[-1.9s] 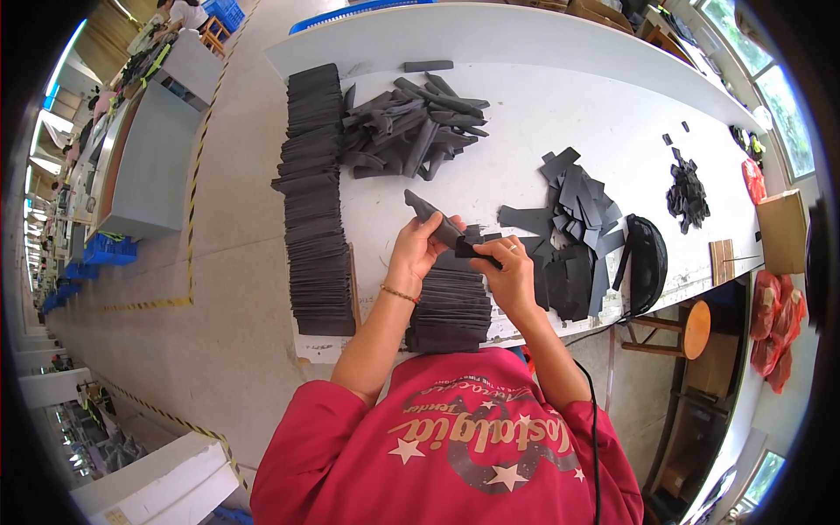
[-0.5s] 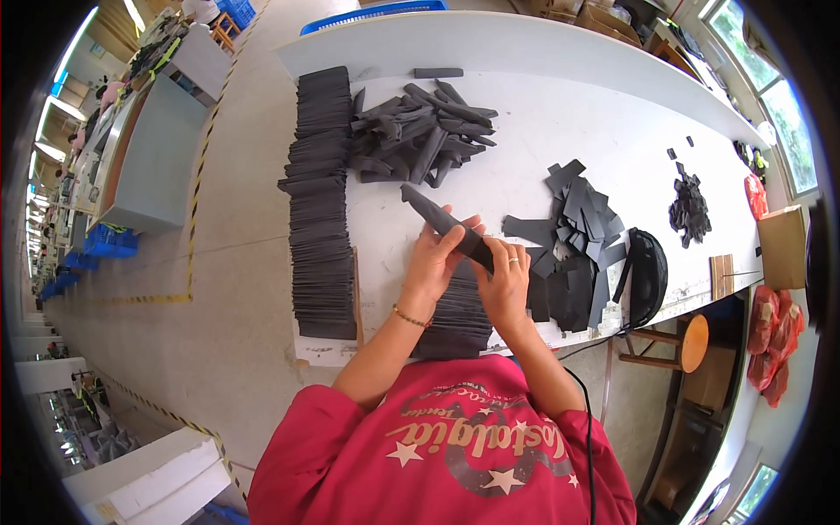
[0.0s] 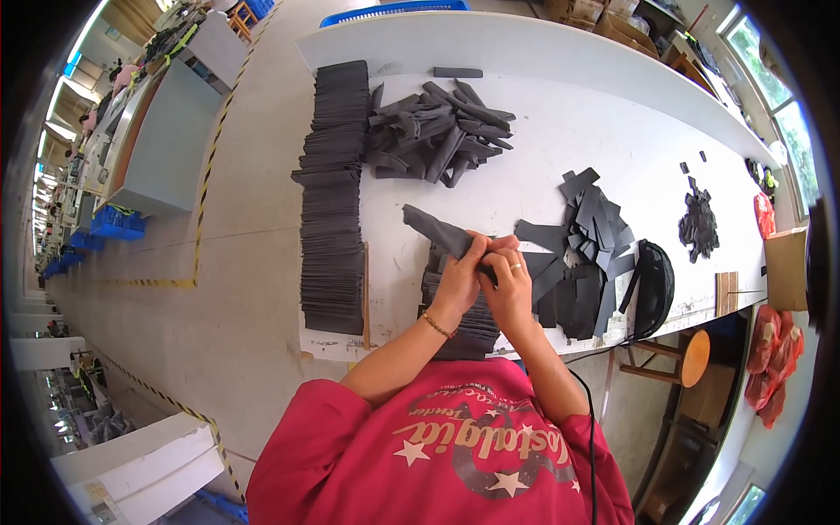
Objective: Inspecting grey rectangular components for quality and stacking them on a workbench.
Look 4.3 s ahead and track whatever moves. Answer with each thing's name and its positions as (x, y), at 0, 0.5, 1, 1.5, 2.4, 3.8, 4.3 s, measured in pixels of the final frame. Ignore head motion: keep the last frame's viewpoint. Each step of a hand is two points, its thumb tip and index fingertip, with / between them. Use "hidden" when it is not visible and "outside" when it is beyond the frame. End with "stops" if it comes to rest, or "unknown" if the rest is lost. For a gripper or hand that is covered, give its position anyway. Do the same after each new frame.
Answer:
grey fabric sleeve: (448, 236) (444, 234) (458, 230) (451, 229) (468, 226) (434, 224) (432, 230)
left hand: (479, 235)/(488, 243) (470, 234)/(495, 234) (453, 204)/(468, 197) (461, 217)/(482, 213) (464, 237)/(466, 235) (446, 215)/(465, 215) (443, 222)/(463, 220)
right hand: (482, 274)/(489, 261) (478, 273)/(483, 266) (502, 282)/(507, 273) (490, 267)/(494, 261) (494, 228)/(491, 215) (467, 274)/(472, 265) (471, 267)/(473, 263)

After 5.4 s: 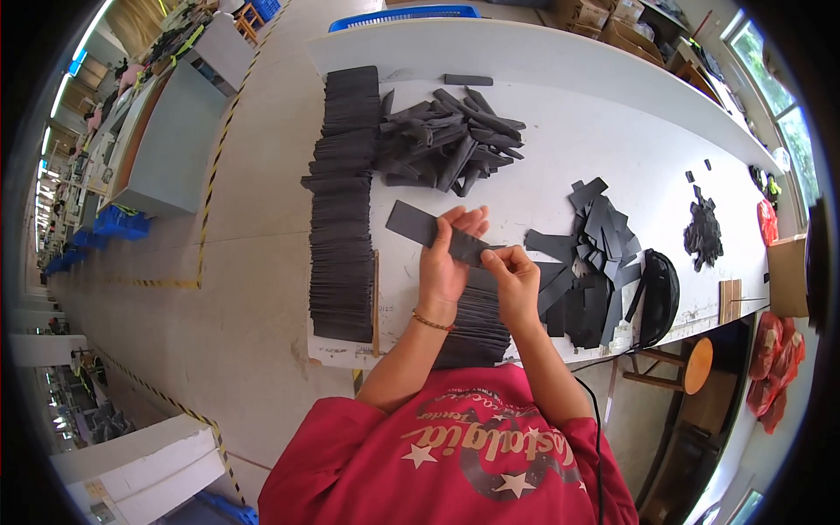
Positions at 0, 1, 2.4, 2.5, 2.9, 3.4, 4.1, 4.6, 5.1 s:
grey fabric sleeve: (440, 235) (459, 240) (482, 278) stops
grey fabric sleeve: (407, 181) (407, 181) (407, 181) (407, 181) (413, 175) (452, 233) (470, 235) (471, 239) (479, 235)
black flat insert strip: (549, 244) (549, 244) (549, 244) (549, 244) (546, 245) (546, 250) (507, 271) (511, 270) (525, 264)
left hand: (443, 219)/(467, 210) (416, 207)/(429, 198) (381, 191)/(386, 196) (378, 175)/(382, 181) (416, 183)/(413, 190) (448, 239)/(450, 232) (466, 236)/(473, 229) (471, 234)/(477, 232) (486, 237)/(486, 227)
right hand: (488, 254)/(489, 261) (489, 270)/(490, 260) (534, 283)/(540, 282) (552, 285)/(556, 284) (541, 261)/(550, 244) (544, 264)/(545, 262) (494, 292)/(502, 265) (512, 286)/(514, 266) (511, 275)/(520, 249)

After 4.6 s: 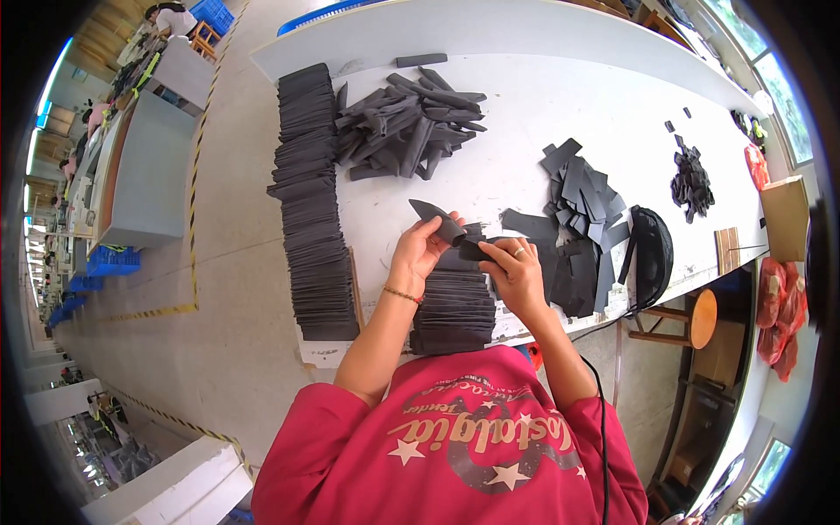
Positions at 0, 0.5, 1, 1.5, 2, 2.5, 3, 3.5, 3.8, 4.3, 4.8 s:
grey fabric sleeve: (438, 222) (442, 218) (423, 221) (420, 216) (425, 217) (424, 218) (415, 208) (447, 233) (457, 259) stops
grey fabric sleeve: (415, 148) (415, 148) (415, 148) (415, 148) (415, 148) (415, 148) (415, 148) (415, 148) (415, 148) (422, 145) (409, 191)
left hand: (438, 217)/(445, 214) (450, 219)/(450, 208) (442, 211)/(456, 213) (460, 218)/(470, 221) (438, 205)/(458, 198) (439, 204)/(459, 198) (420, 194)/(443, 186) (367, 213)/(377, 202) (379, 192)/(380, 187) (412, 155)/(406, 155) (411, 194)/(411, 192)
right hand: (485, 266)/(484, 245) (483, 254)/(487, 226) (472, 265)/(477, 244) (468, 253)/(474, 248) (471, 249)/(478, 244) (469, 245)/(475, 239) (474, 218)/(466, 226) (488, 238)/(489, 240) (490, 260)/(495, 257) (529, 236)/(532, 222) (538, 226)/(531, 213)

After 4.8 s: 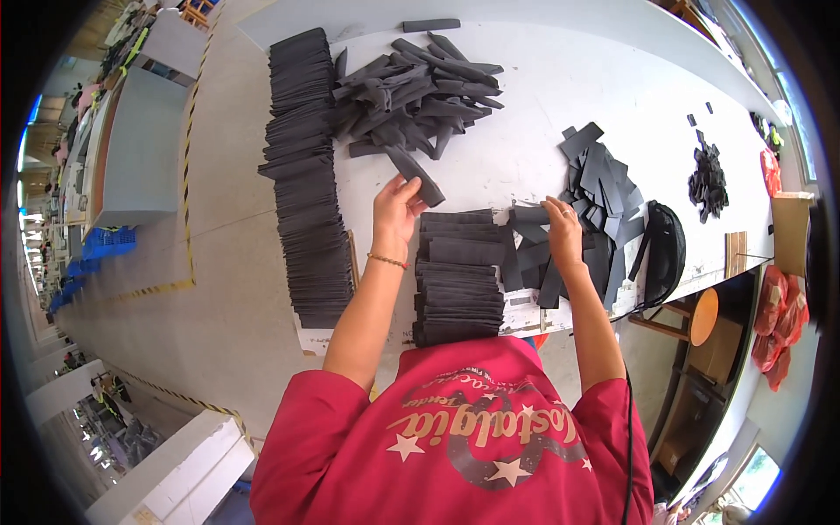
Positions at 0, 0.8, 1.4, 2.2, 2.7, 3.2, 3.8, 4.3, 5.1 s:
grey fabric sleeve: (415, 175) (437, 199) (449, 207) (426, 218) (432, 212) stops
black flat insert strip: (539, 214) (489, 243) (512, 237) hidden hidden hidden hidden hidden hidden
left hand: (416, 177)/(416, 173) (436, 191)/(447, 188) (459, 203)/(461, 193) (460, 205)/(476, 205) (460, 195)/(476, 208) (445, 192)/(469, 185) (437, 199)/(461, 188) (431, 195)/(456, 183) (419, 188)/(444, 175)
right hand: (552, 216)/(546, 202) (495, 253)/(506, 235) (498, 233)/(504, 219) (477, 255)/(485, 244) (494, 262)/(498, 259) (486, 252)/(492, 248) (480, 248)/(485, 244) (475, 247)/(483, 241) (470, 237)/(481, 218)

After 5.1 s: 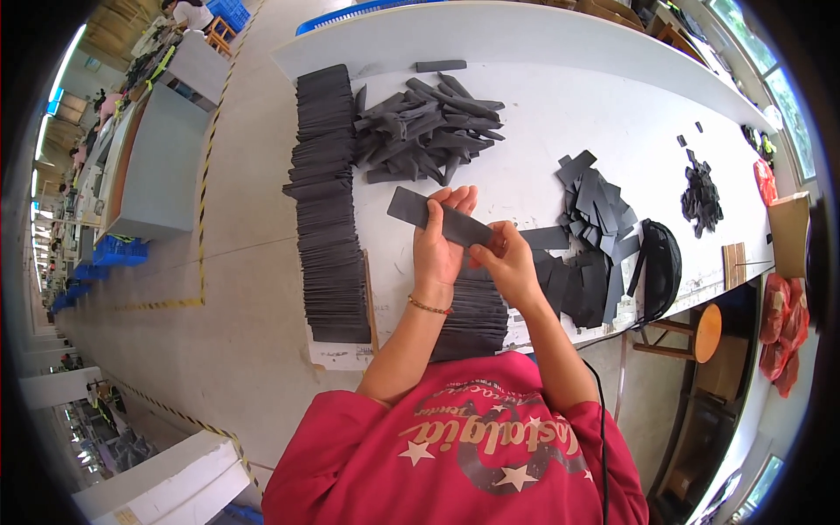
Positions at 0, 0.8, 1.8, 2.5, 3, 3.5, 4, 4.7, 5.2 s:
grey fabric sleeve: (442, 219) (419, 208) (453, 223) (468, 268) stops
grey fabric sleeve: hidden hidden hidden hidden (390, 170) (416, 205) (426, 231) (438, 228) (453, 231)
black flat insert strip: (543, 239) (543, 239) (543, 239) (543, 239) (543, 239) (538, 246) (496, 248) (488, 247) (504, 247)
left hand: (431, 201)/(453, 192) (404, 190)/(422, 178) (431, 216)/(432, 214) (431, 249)/(430, 252) (401, 163)/(395, 167) (413, 208)/(413, 210) (426, 231)/(427, 226) (437, 227)/(445, 221) (452, 230)/(458, 219)
right hand: (476, 247)/(486, 232) (477, 238)/(475, 246) (497, 240)/(489, 234) (503, 268)/(506, 267) (543, 261)/(545, 257) (539, 263)/(539, 257) (496, 271)/(513, 253) (498, 261)/(499, 247) (494, 256)/(494, 235)

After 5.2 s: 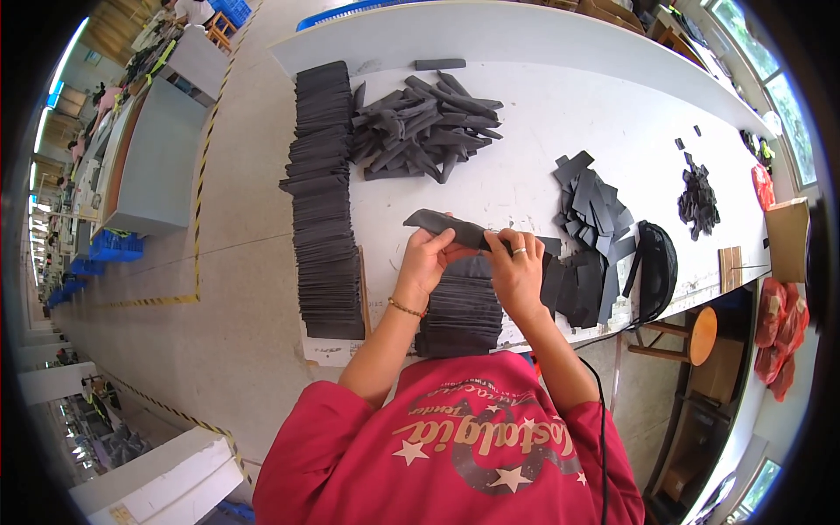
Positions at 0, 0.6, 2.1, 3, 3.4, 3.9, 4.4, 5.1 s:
grey fabric sleeve: (449, 228) (432, 227) (440, 225) (442, 229) (441, 228) (440, 226) (434, 226) (466, 277)
left hand: (448, 227)/(454, 216) (458, 224)/(475, 223) (445, 214)/(461, 208) (421, 196)/(439, 194) (420, 200)/(438, 195) (423, 199)/(440, 193) (397, 197)/(419, 183) (370, 166)/(377, 164)
right hand: (490, 253)/(490, 233) (466, 263)/(472, 248) (478, 262)/(481, 257) (478, 268)/(483, 264) (476, 266)/(481, 261) (476, 258)/(480, 253) (488, 242)/(489, 244) (501, 274)/(507, 270)

